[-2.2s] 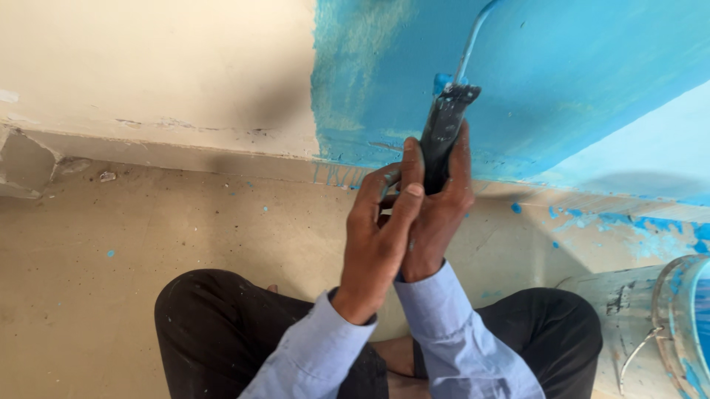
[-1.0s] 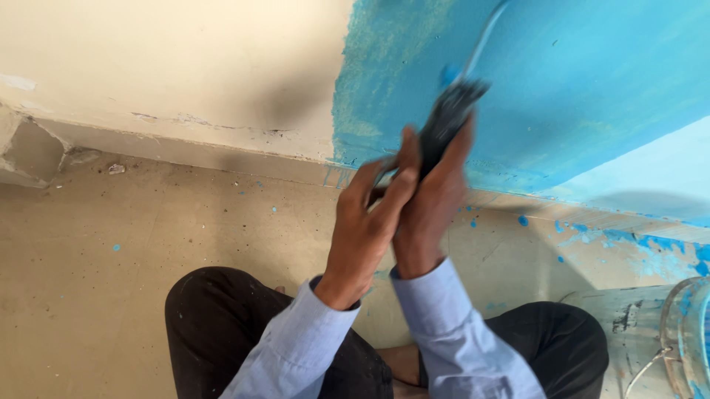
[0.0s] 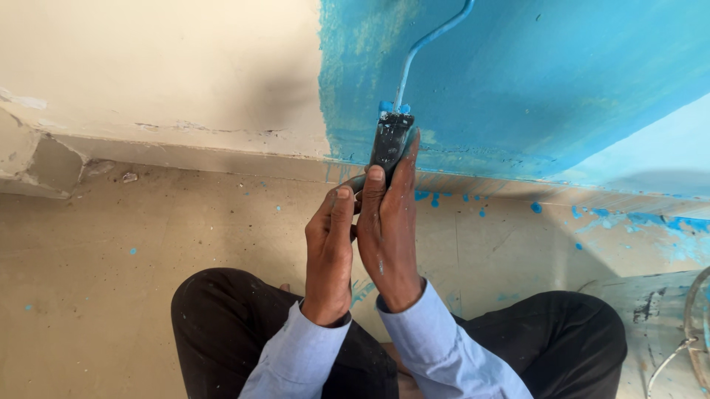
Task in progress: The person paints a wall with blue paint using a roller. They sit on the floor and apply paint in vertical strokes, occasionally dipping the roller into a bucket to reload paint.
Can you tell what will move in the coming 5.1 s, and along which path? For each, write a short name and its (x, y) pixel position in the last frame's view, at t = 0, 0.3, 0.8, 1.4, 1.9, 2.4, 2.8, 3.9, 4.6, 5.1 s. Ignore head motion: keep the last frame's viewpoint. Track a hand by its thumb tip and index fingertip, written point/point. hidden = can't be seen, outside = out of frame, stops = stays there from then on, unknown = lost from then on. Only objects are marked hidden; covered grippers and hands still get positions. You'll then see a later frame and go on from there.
blue paint roller with black handle: (406, 69) (379, 158) (387, 140) (376, 174) (383, 153) (389, 149) (385, 152) (386, 143) (360, 194) (362, 199)
left hand: (340, 200)/(370, 190) (338, 233)/(356, 238) (337, 234)/(353, 228) (341, 240)/(355, 243) (346, 247)/(359, 244) (346, 248)/(362, 241) (342, 246)/(360, 239) (335, 236)/(356, 231) (326, 280)/(341, 274) (328, 287)/(342, 281)
right hand: (375, 173)/(413, 135) (356, 223)/(366, 210) (359, 213)/(364, 204) (358, 232)/(364, 224) (361, 219)/(363, 217) (364, 225)/(366, 221) (357, 236)/(359, 230) (354, 233)/(361, 230) (336, 272)/(344, 275) (340, 278)/(346, 282)

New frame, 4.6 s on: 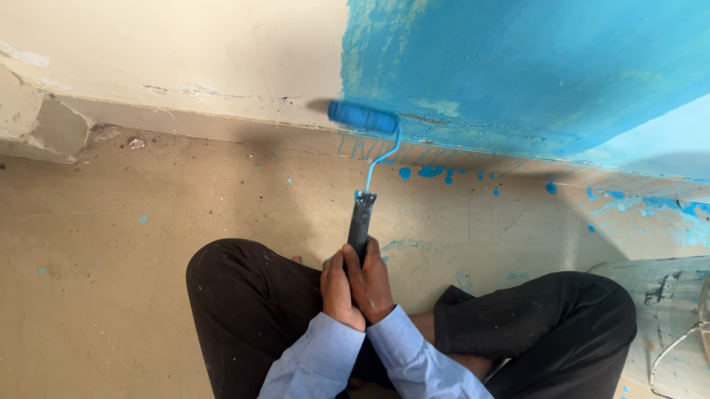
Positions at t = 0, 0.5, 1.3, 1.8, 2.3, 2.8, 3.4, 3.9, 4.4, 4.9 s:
blue paint roller with black handle: (372, 167) (373, 173) (377, 171) (377, 170) (377, 166) (376, 166) (461, 204) (457, 199) (470, 191) (470, 190)
left hand: (335, 253)/(349, 247) (337, 260)/(351, 254) (340, 261)/(354, 257) (342, 259)/(361, 259) (345, 252)/(361, 254) (347, 252)/(363, 256) (437, 282)/(439, 270) (446, 276)/(447, 261) stops
right hand: (346, 246)/(354, 249) (350, 251)/(355, 255) (355, 253)/(361, 253) (355, 253)/(363, 247) (355, 250)/(365, 242) (358, 249)/(367, 242) (442, 279)/(437, 272) (450, 272)/(447, 265) (456, 271)/(457, 259) (458, 271)/(456, 258)

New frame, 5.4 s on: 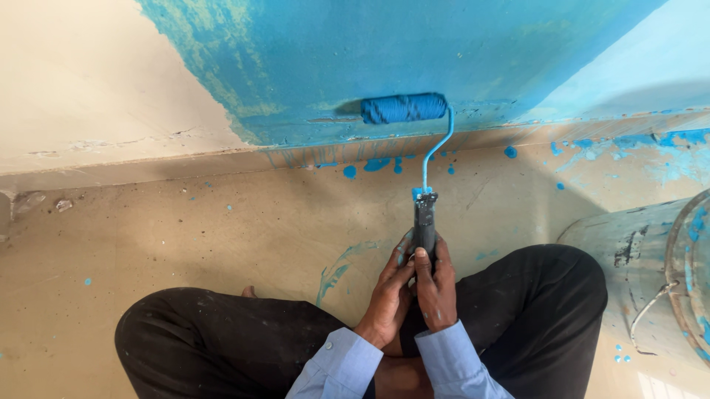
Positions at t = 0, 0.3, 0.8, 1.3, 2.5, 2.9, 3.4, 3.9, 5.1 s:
blue paint roller with black handle: (426, 163) (428, 156) (463, 106) (501, 67) (523, 128) (530, 115) (486, 162) (507, 143) (412, 157)
left hand: (412, 262)/(413, 236) (412, 259)/(409, 235) (410, 265)/(419, 233) (403, 267)/(417, 235) (405, 265)/(412, 234) (404, 264)/(411, 234) (404, 263)/(410, 235) (404, 263)/(410, 235) (395, 232)/(410, 215)
right hand: (421, 250)/(424, 231) (420, 243)/(422, 226) (437, 204)/(431, 200) (464, 194)/(455, 184) (508, 219)/(500, 204) (506, 213)/(499, 198) (488, 235)/(477, 246) (500, 222)/(486, 225) (406, 226)/(404, 216)

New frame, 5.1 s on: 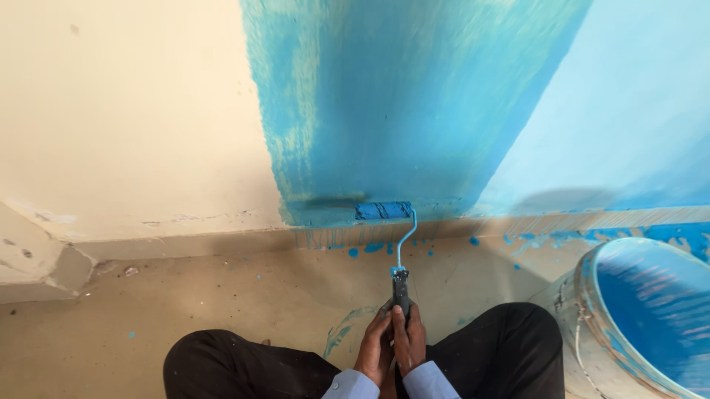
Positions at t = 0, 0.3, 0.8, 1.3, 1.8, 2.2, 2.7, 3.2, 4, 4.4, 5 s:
blue paint roller with black handle: (399, 248) (406, 247) (386, 237) (349, 241) (349, 257) (348, 240) (336, 245) (334, 253) (334, 240) (328, 253) (328, 255)
left hand: (388, 307)/(401, 296) (393, 314)/(396, 298) (377, 305)/(382, 294) (348, 311)/(352, 299) (331, 326)/(336, 317) (327, 315)/(333, 306) (319, 324)/(328, 316) (315, 341)/(317, 332) (321, 325)/(319, 315) (318, 331)/(318, 325) (319, 333)/(324, 328)
right hand: (397, 303)/(396, 298) (401, 296)/(396, 294) (384, 296)/(385, 290) (352, 300)/(353, 291) (336, 313)/(343, 306) (331, 303)/(337, 296) (324, 311)/(329, 299) (316, 320)/(318, 317) (328, 309)/(326, 290) (323, 322)/(325, 297) (324, 319)/(327, 300)

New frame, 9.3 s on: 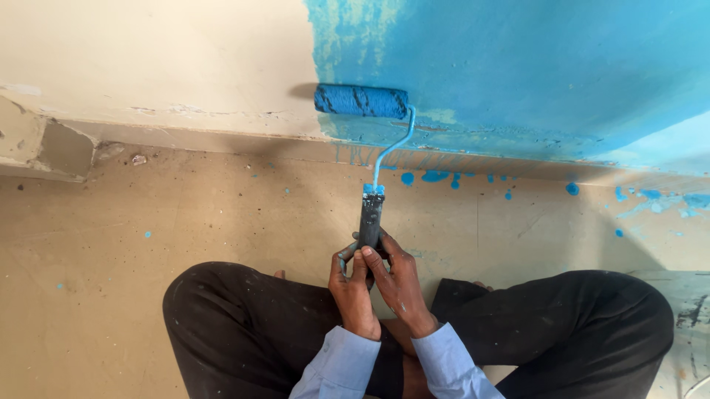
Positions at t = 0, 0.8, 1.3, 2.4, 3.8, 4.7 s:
blue paint roller with black handle: (379, 160) (451, 28) outside (475, 98) (478, 131) (466, 141)
left hand: (358, 253)/(362, 247) (393, 190)/(390, 177) (420, 167)/(416, 163) (406, 213)/(424, 202) (409, 233)/(433, 232) (407, 243)/(430, 240)
right hand: (363, 249)/(364, 232) (394, 164)/(379, 159) (426, 143)/(413, 146) (431, 172)/(424, 178) (433, 196)/(428, 199) (426, 202)/(423, 207)

